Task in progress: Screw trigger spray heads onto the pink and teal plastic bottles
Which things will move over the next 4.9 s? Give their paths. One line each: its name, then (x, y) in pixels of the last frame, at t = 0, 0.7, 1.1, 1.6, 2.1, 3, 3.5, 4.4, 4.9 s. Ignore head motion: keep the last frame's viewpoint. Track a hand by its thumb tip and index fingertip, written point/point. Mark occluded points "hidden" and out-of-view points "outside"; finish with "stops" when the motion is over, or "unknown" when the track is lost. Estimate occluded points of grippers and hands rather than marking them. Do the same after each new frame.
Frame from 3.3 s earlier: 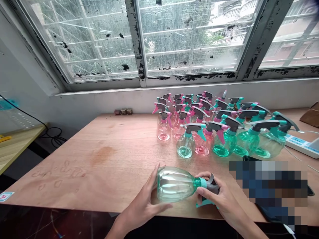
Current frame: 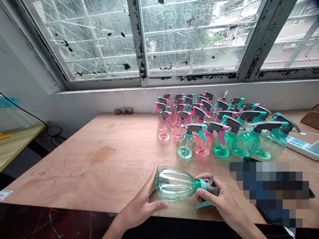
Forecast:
left hand: (168, 204)/(158, 164) (168, 206)/(158, 164) (168, 208)/(158, 165) (168, 208)/(158, 166) (168, 211)/(159, 166) (169, 212)/(159, 166) (169, 210)/(158, 164) (166, 202)/(161, 166) (168, 210)/(158, 164)

